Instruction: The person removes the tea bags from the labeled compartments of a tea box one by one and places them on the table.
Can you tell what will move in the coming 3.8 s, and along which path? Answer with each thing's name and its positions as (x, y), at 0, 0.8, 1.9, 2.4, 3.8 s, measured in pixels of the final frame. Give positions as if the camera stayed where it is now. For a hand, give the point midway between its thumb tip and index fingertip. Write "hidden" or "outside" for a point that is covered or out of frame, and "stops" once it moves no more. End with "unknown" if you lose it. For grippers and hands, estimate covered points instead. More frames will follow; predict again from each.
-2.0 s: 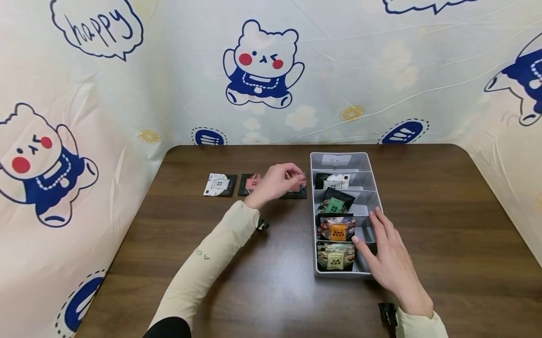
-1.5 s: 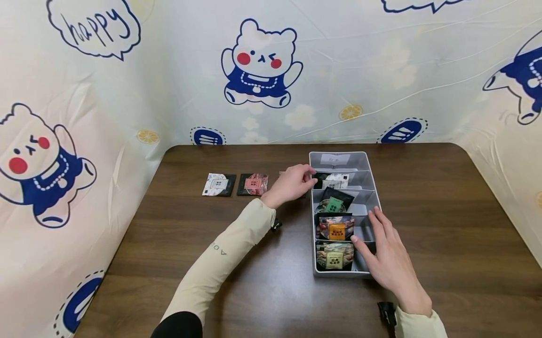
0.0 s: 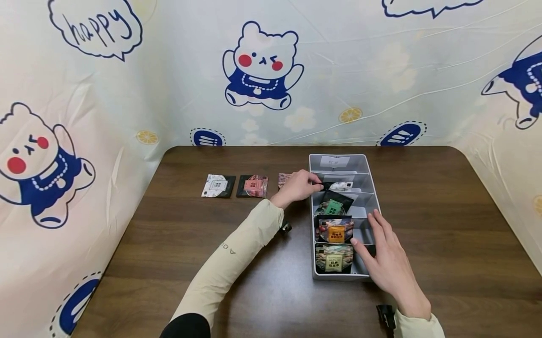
white and black tea bag: (337, 186) (337, 186) (338, 186) (336, 184) (321, 163)
left hand: (315, 187) (316, 188) (315, 186) (314, 181) (297, 165)

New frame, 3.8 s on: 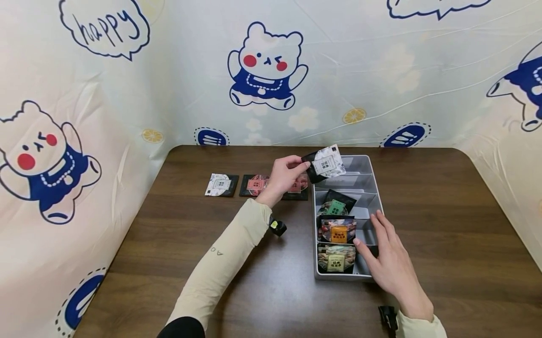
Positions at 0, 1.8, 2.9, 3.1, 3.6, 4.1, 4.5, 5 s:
white and black tea bag: (324, 163) (290, 189) (294, 215) (294, 215) (294, 219) stops
left hand: (300, 165) (268, 184) (273, 206) (273, 207) (273, 211) stops

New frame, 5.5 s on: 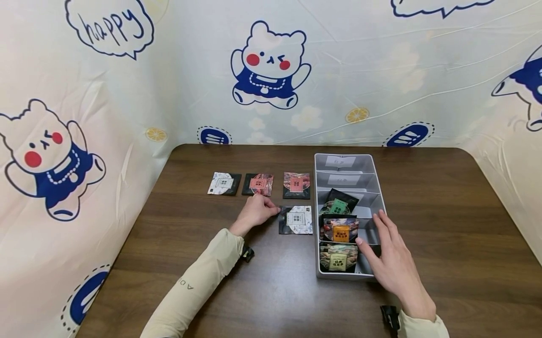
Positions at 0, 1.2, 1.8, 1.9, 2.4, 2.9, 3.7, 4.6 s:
left hand: (270, 212) (299, 194) (321, 194) (322, 194) (325, 196) (325, 199) (329, 206) (329, 207)

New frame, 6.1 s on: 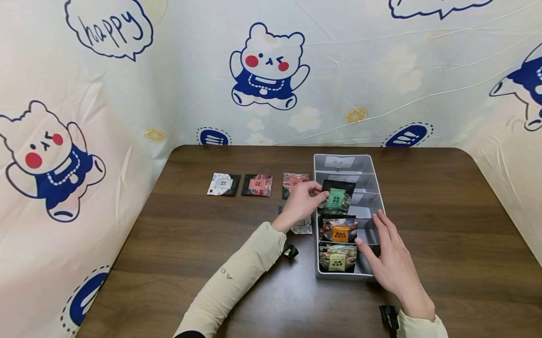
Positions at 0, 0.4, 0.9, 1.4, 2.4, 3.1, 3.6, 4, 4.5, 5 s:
green-label tea bag: (336, 197) (333, 192) (326, 191) (316, 196) (286, 199) (261, 203) (252, 208) (251, 215) stops
left hand: (320, 194) (316, 190) (310, 188) (300, 191) (269, 197) (242, 199) (234, 207) (233, 212) (231, 214) (231, 216)

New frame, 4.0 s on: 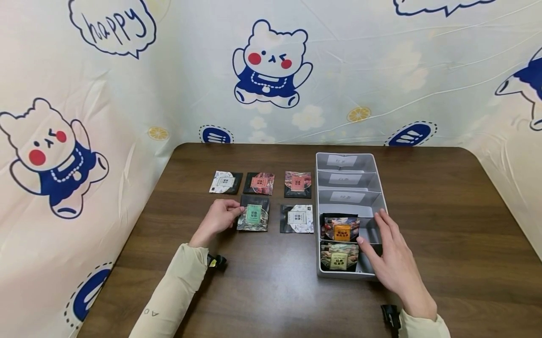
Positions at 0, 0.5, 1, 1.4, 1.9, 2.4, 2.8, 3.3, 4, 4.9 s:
left hand: (235, 210) (233, 212) (233, 215) (232, 216) (232, 216) (228, 212) (234, 209) (269, 204) (313, 213) (319, 215)

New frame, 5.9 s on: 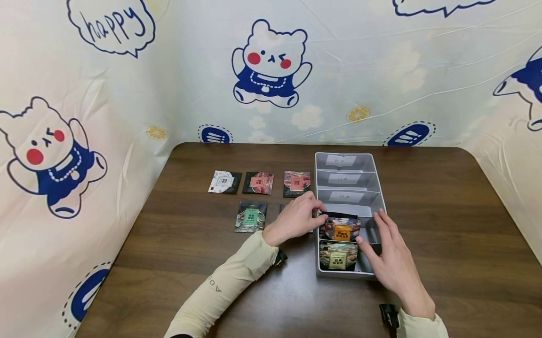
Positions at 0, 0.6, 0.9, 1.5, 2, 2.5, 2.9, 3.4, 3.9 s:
left hand: (319, 215) (320, 214) (320, 214) (319, 210) (321, 204) (319, 202) (320, 209) (319, 208) (317, 204)

